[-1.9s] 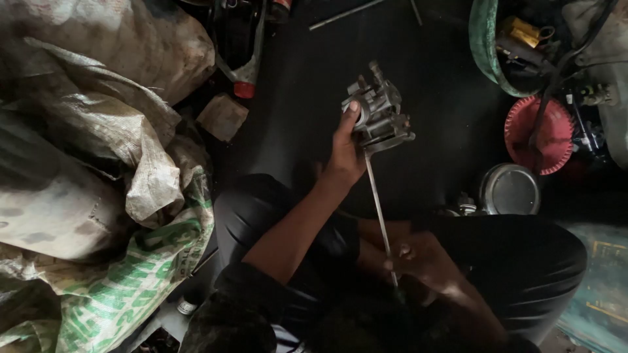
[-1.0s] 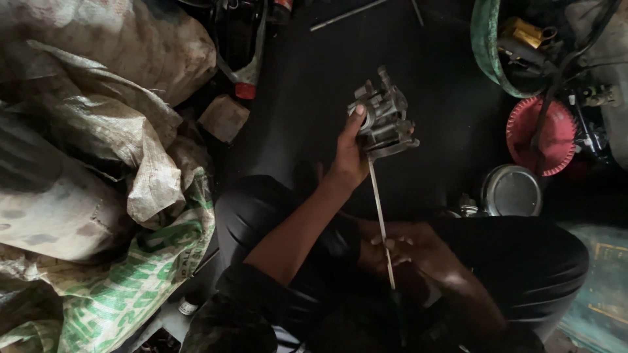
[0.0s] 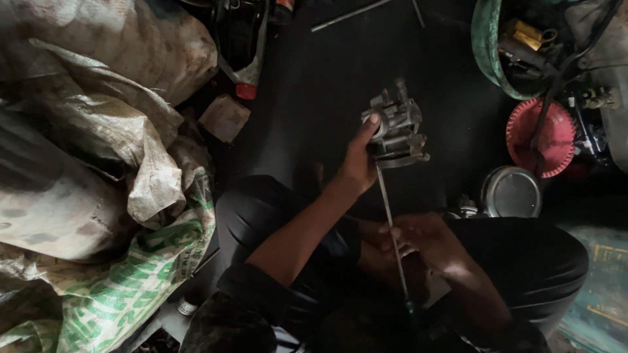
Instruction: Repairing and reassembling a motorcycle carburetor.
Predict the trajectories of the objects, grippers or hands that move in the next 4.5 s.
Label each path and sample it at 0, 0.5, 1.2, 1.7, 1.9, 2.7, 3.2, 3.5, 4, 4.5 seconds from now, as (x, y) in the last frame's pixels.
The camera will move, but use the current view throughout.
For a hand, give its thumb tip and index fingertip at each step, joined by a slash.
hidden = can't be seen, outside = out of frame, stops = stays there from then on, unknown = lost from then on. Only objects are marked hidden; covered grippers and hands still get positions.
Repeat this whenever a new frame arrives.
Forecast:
metal carburetor body: (396, 127) (396, 130) (379, 129) (382, 130) (384, 130) (386, 133) (384, 133) (370, 121) stops
long screwdriver: (397, 255) (396, 253) (400, 264) (392, 257) (392, 257) (392, 257) (392, 257) (383, 247) (382, 238) (415, 247)
long coil spring: hidden hidden hidden (368, 162) (375, 163) (376, 164) (375, 163) (362, 152) (357, 155) (353, 155)
left hand: (369, 115)/(394, 113) (367, 114)/(395, 116) (343, 109)/(385, 107) (346, 106)/(392, 107) (349, 107)/(389, 108) (354, 112)/(390, 111) (350, 112)/(384, 113) (330, 101)/(369, 93) stops
right hand: (394, 228)/(383, 232) (393, 224)/(385, 224) (388, 225)/(387, 225) (410, 187)/(409, 178) (415, 157)/(417, 153) (419, 157)/(414, 158) (420, 155)/(421, 155) (366, 239)/(371, 226) (364, 228)/(371, 226) (416, 236)/(408, 230)

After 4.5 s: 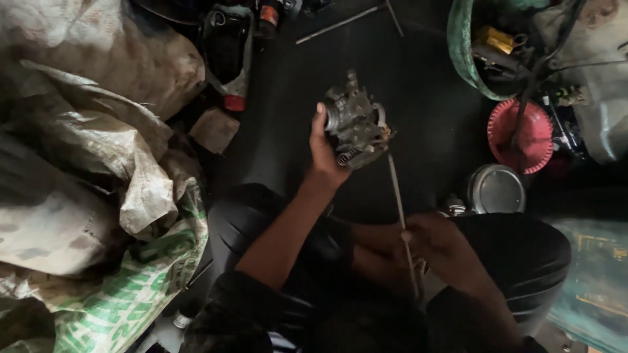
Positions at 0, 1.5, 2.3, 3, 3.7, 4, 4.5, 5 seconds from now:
metal carburetor body: (355, 124) (364, 131) (372, 137) (374, 138) (363, 131) (359, 127) (359, 124) (355, 124)
long screwdriver: (406, 245) (398, 250) (403, 253) (405, 254) (430, 260) (412, 251) (414, 244) (393, 222)
long coil spring: (343, 159) (348, 166) (355, 172) (363, 179) (364, 194) (355, 184) stops
left hand: (316, 104)/(356, 99) (328, 108)/(373, 109) (335, 111)/(386, 117) (337, 114)/(388, 122) (328, 115)/(372, 116) (324, 115)/(360, 118) (323, 114)/(362, 115) (318, 111)/(354, 110)
right hand: (408, 236)/(401, 230) (390, 243)/(396, 244) (401, 220)/(387, 227) (397, 227)/(396, 227) (426, 208)/(420, 216) (406, 213)/(416, 190) (399, 220)/(420, 183) (368, 255)/(354, 241)

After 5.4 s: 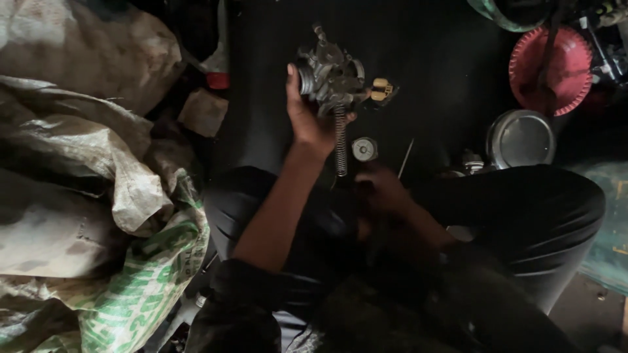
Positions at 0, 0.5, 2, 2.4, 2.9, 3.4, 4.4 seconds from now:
metal carburetor body: (333, 76) (337, 78) (362, 111) (371, 105) (368, 61) (397, 12) (467, 83)
left hand: (287, 69)/(333, 63) (289, 69)/(330, 63) (301, 89)/(357, 83) (304, 111)/(374, 110) unknown
right hand: (364, 201)/(354, 181) (360, 151)/(357, 149) (364, 147)/(387, 73) (363, 137)/(382, 52) (372, 107)/(368, 4) (397, 52)/outside (465, 67)/(442, 53)

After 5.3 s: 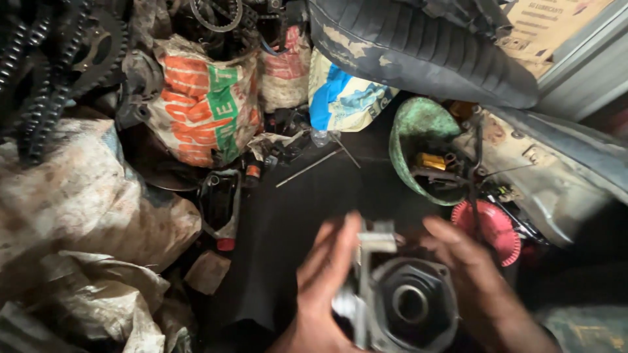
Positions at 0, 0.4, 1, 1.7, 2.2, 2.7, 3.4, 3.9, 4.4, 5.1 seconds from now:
metal carburetor body: (402, 297) (387, 264) (372, 255) (371, 255) (373, 256) (375, 257) (380, 261) (380, 261) (397, 260) (417, 268)
left hand: (406, 327)/(350, 212) (399, 298)/(343, 191) (378, 287)/(326, 183) (377, 286)/(327, 186) (378, 288)/(332, 187) (379, 290)/(335, 187) (388, 293)/(345, 190) (387, 292)/(345, 190) (403, 289)/(347, 198) (397, 293)/(384, 206)
right hand: (460, 238)/(415, 225) (436, 285)/(443, 254) (430, 234)/(429, 234) (417, 264)/(413, 239) (455, 240)/(449, 242) (422, 260)/(417, 243) (436, 266)/(439, 251) (424, 277)/(428, 268) (394, 307)/(417, 216) (395, 283)/(430, 218)

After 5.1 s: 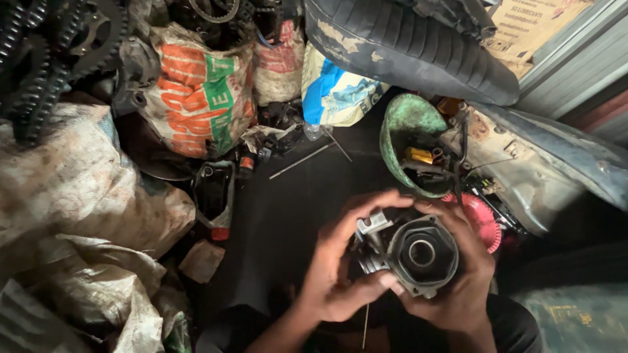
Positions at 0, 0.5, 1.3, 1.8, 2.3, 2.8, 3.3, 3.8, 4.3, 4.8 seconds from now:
metal carburetor body: (414, 254) (406, 262) (393, 229) (391, 257) (386, 261) (386, 260) (386, 259) (383, 257) (382, 252) (385, 253)
left hand: (395, 278)/(383, 192) (379, 248)/(389, 230) (401, 264)/(376, 184) (396, 284)/(360, 213) (398, 285)/(353, 219) (403, 279)/(353, 221) (406, 277)/(349, 222) (399, 277)/(346, 218) (399, 268)/(340, 213) (401, 272)/(345, 217)
right hand: (390, 270)/(426, 205) (386, 281)/(413, 213) (405, 262)/(438, 216) (430, 292)/(428, 229) (428, 289)/(424, 233) (409, 289)/(420, 231) (417, 297)/(421, 228) (394, 294)/(418, 225) (397, 287)/(417, 271) (431, 283)/(426, 273)

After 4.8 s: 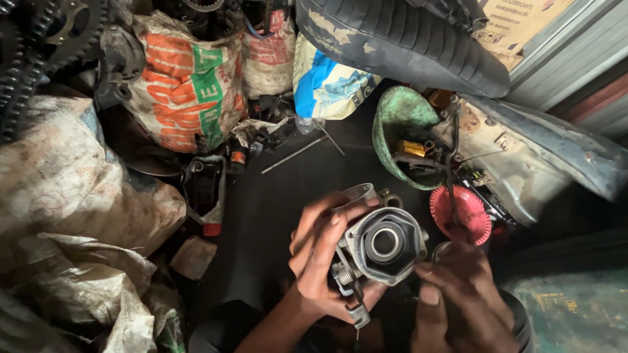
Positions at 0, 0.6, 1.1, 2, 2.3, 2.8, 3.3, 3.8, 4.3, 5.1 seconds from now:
left hand: (397, 265)/(340, 210) (397, 264)/(335, 213) (401, 267)/(343, 219) (401, 269)/(351, 220) (399, 266)/(344, 218) (392, 284)/(354, 215) (389, 266)/(340, 214) (394, 283)/(350, 217) (395, 269)/(348, 219) (397, 264)/(347, 215)
right hand: (428, 276)/(423, 265) (432, 269)/(429, 260) (426, 273)/(423, 268) (418, 290)/(426, 280) (421, 297)/(427, 286) (386, 295)/(383, 279) (395, 293)/(397, 286) (377, 284)/(392, 283) (397, 279)/(415, 285) (411, 283)/(421, 276)

